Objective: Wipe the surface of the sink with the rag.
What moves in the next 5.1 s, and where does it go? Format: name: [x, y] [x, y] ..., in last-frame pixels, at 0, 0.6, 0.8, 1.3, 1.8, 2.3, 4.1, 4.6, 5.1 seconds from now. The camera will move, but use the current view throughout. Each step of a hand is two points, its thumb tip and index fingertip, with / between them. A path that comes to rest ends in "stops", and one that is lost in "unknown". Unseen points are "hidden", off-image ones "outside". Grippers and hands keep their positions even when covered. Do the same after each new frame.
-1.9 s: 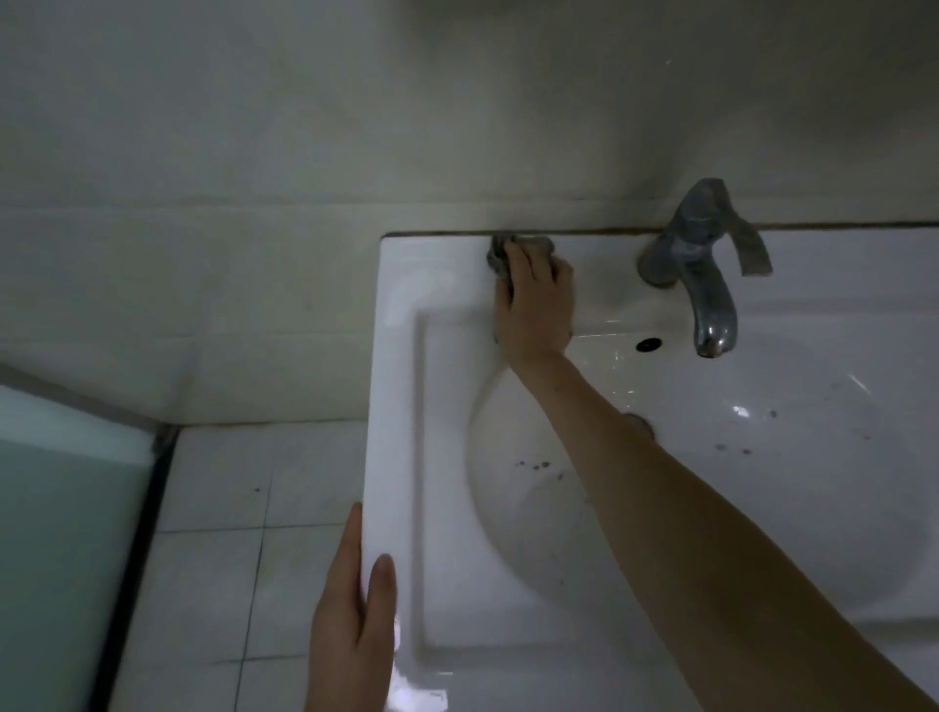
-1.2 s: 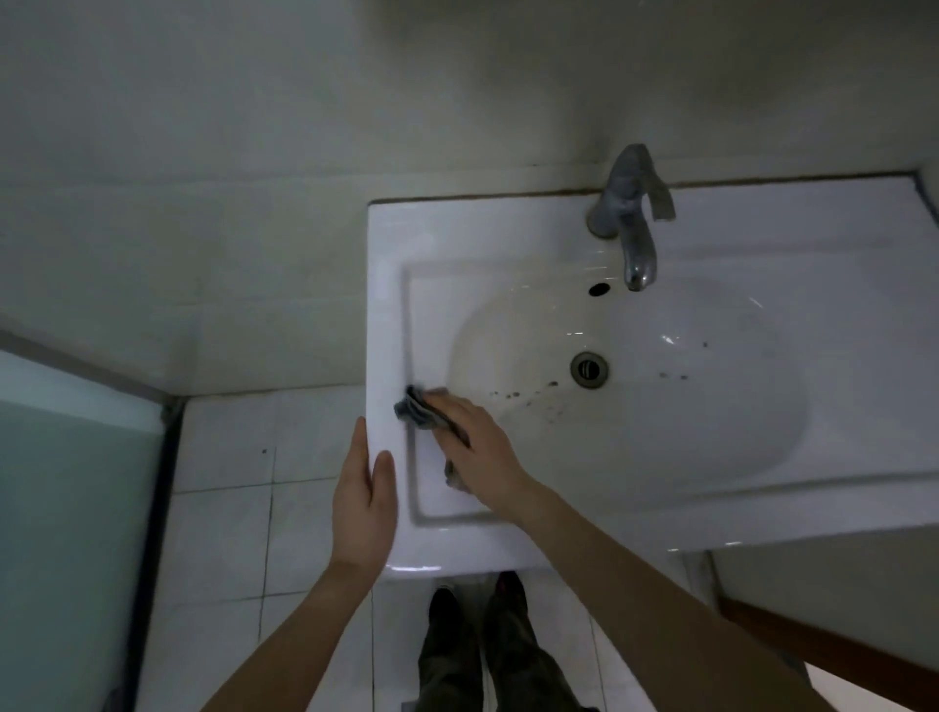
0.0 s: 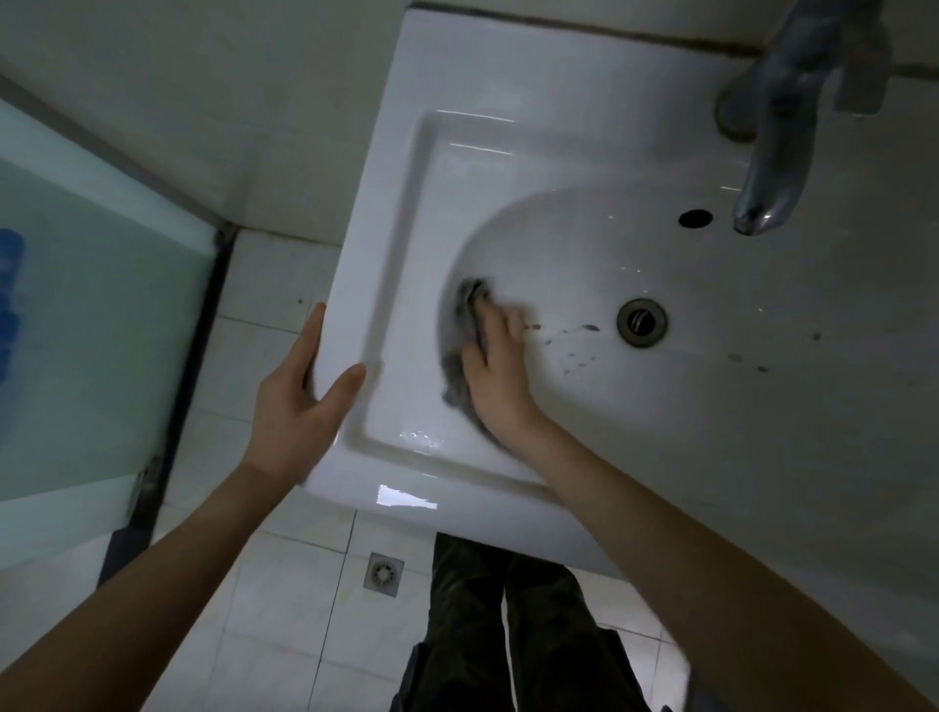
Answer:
gray rag: [467, 341] [547, 355] [502, 286] [628, 386] [531, 386] [600, 282] [521, 441] [903, 326] [708, 442]
left hand: [356, 368]/[324, 306] [356, 370]/[323, 307] [356, 370]/[325, 303] [357, 370]/[329, 303] [356, 372]/[328, 305] [355, 371]/[329, 306] [366, 364]/[347, 298] unknown
right hand: [469, 337]/[474, 297] [542, 373]/[562, 325] [503, 291]/[526, 273] [635, 378]/[622, 350] [534, 391]/[518, 360] [613, 265]/[611, 250] [522, 421]/[507, 428] [920, 331]/[906, 302] [706, 453]/[699, 448]

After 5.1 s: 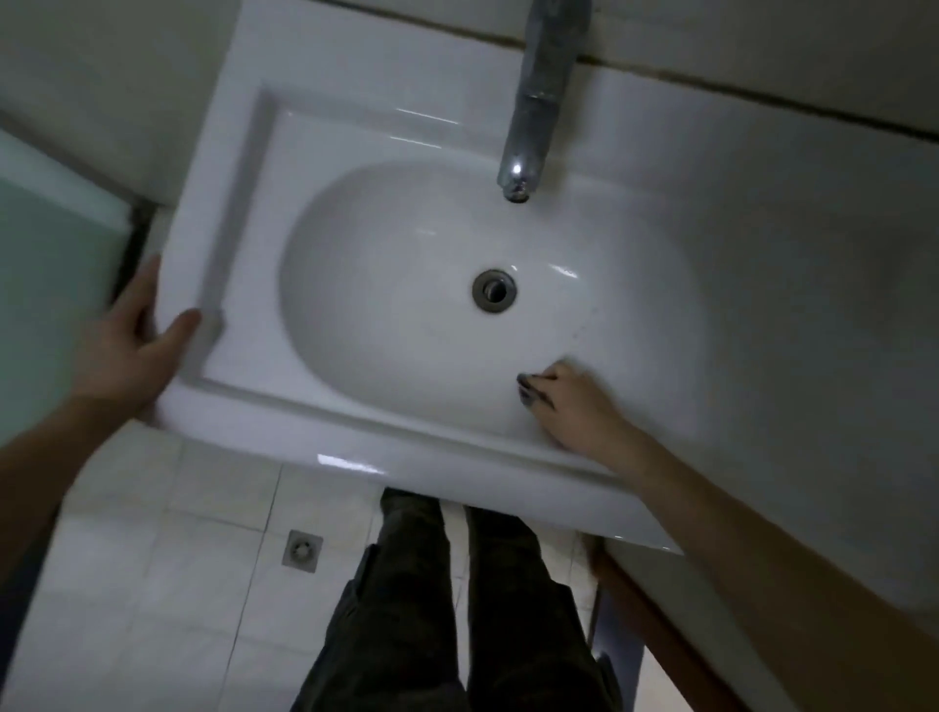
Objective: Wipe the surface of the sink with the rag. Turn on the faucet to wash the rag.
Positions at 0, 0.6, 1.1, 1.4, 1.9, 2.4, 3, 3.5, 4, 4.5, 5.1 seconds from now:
gray rag: [533, 391] [599, 269] [435, 396] [546, 323] [522, 358] [427, 318] [366, 351] [526, 417] [616, 339] [604, 337] [483, 279]
chrome faucet lever: [552, 51] [552, 51] [552, 51] [552, 51] [552, 51] [552, 51] [552, 51] [552, 51] [552, 51] [575, 16] [572, 17]
left hand: [191, 314]/[157, 262] [199, 316]/[160, 261] [205, 315]/[164, 250] [202, 314]/[168, 254] [303, 278]/[291, 230] [296, 275]/[292, 226] [296, 279]/[293, 228] [300, 283]/[293, 232] [513, 78]/[520, 101] [582, 9]/[603, 26] [466, 225]/[463, 251]
right hand: [526, 399]/[529, 398] [600, 291]/[592, 253] [432, 379]/[414, 378] [550, 295]/[524, 280] [522, 368]/[521, 342] [431, 291]/[418, 308] [376, 355]/[357, 342] [532, 411]/[511, 408] [628, 304]/[613, 269] [613, 308]/[594, 285] [488, 239]/[463, 249]

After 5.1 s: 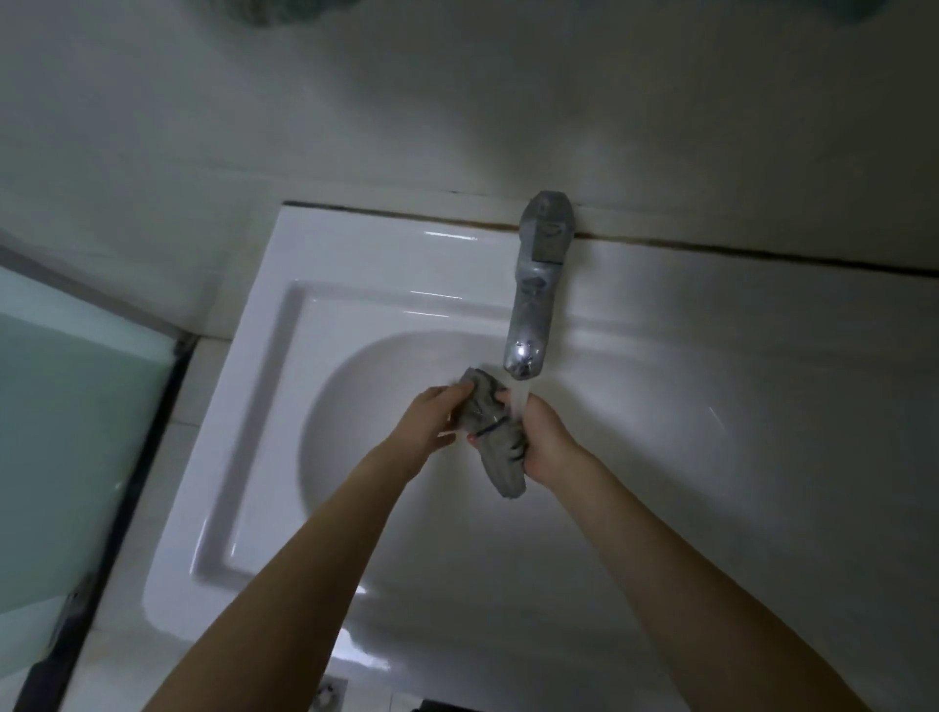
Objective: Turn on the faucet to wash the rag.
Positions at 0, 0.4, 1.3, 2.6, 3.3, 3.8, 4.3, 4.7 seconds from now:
gray rag: [494, 432] [542, 438] [569, 444] [502, 463] [492, 447] [490, 444] [490, 432] [497, 442]
left hand: [474, 384]/[473, 402] [503, 400]/[494, 423] [514, 416]/[522, 424] [499, 421]/[518, 423] [491, 419]/[502, 426] [492, 423]/[510, 427] [482, 424]/[501, 428] [484, 396]/[503, 415]
right hand: [497, 393]/[473, 402] [556, 449]/[557, 442] [608, 411]/[596, 418] [501, 396]/[505, 416] [512, 417]/[502, 439] [495, 420]/[498, 441] [489, 414]/[492, 438] [497, 423]/[506, 455]

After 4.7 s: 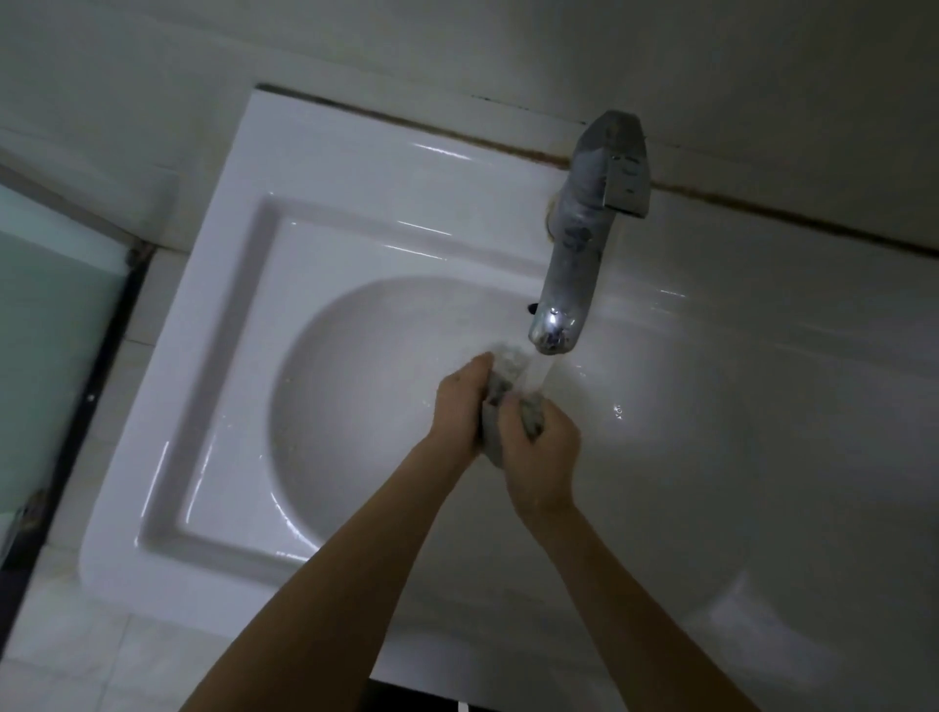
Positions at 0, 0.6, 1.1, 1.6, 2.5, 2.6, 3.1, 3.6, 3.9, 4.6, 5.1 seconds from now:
gray rag: [502, 415] [507, 406] [482, 408] [470, 438] [540, 594] [539, 606] [524, 579] [523, 531] [546, 529] [525, 546] [534, 566]
chrome faucet lever: [627, 172] [627, 172] [627, 172] [607, 193] [606, 204] stops
left hand: [490, 360]/[509, 383] [500, 370]/[527, 388] [456, 347]/[503, 374] [448, 348]/[496, 399] [563, 451]/[515, 536] [559, 455]/[538, 519] [517, 487]/[507, 543] [496, 446]/[477, 493] [547, 457]/[545, 476] [491, 391]/[477, 488] [508, 429]/[486, 484]
right hand: [507, 396]/[513, 433] [519, 363]/[517, 387] [628, 304]/[655, 249] [555, 327]/[595, 210] [584, 486]/[577, 530] [583, 480]/[575, 575] [569, 476]/[567, 557] [597, 463]/[595, 513] [589, 447]/[538, 439] [586, 449]/[583, 542] [583, 467]/[594, 552]

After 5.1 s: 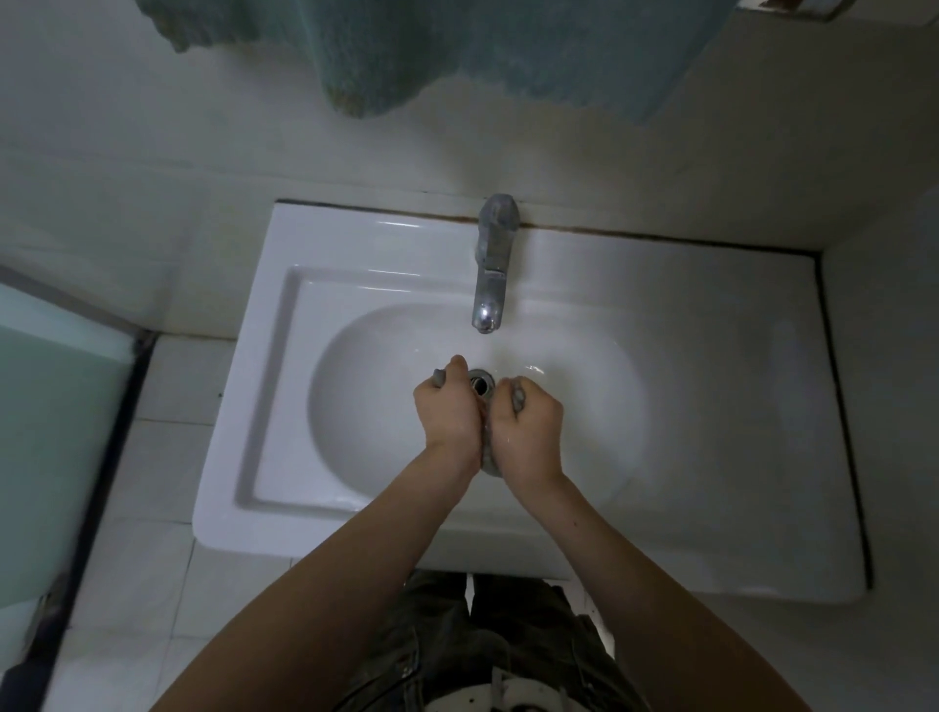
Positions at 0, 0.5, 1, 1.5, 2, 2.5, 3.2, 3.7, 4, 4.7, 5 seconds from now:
gray rag: [487, 437] [490, 454] [497, 446] [515, 409] [501, 391] [493, 407] [493, 427] [497, 433] [497, 414] [546, 432] [424, 517]
left hand: [463, 370]/[453, 395] [467, 372]/[469, 401] [474, 397]/[473, 404] [500, 372]/[506, 378] [450, 373]/[451, 350] [462, 389]/[469, 351] [486, 402]/[480, 384] [480, 423]/[473, 411] [452, 425]/[448, 432] [339, 424]/[357, 431] [234, 577]/[260, 579]
right hand: [507, 382]/[513, 415] [497, 378]/[502, 420] [516, 385]/[514, 426] [537, 369]/[536, 392] [568, 376]/[558, 385] [557, 391]/[549, 399] [540, 421]/[528, 434] [508, 381]/[499, 398] [547, 358]/[541, 379] [553, 369]/[552, 395] [428, 382]/[415, 417]

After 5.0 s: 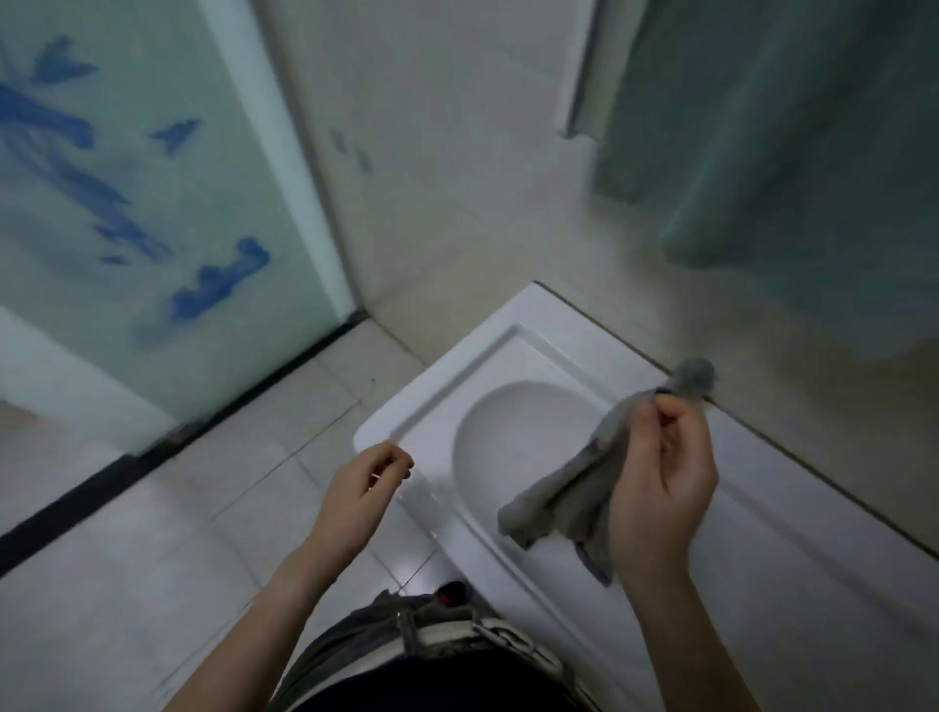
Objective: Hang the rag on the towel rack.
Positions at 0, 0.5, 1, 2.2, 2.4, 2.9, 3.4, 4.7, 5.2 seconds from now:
gray rag: [590, 477] [281, 477] [186, 585] [84, 282] [146, 251] [185, 43] outside outside outside
left hand: [401, 463]/[413, 476] outside/[141, 711] outside outside [85, 253]/[76, 254] [212, 40]/[214, 46] outside outside outside
right hand: [640, 406]/[633, 412] [317, 380]/[303, 396] [164, 530]/[164, 544] [113, 270]/[98, 281] [177, 228]/[165, 237] outside/[212, 13] outside outside outside

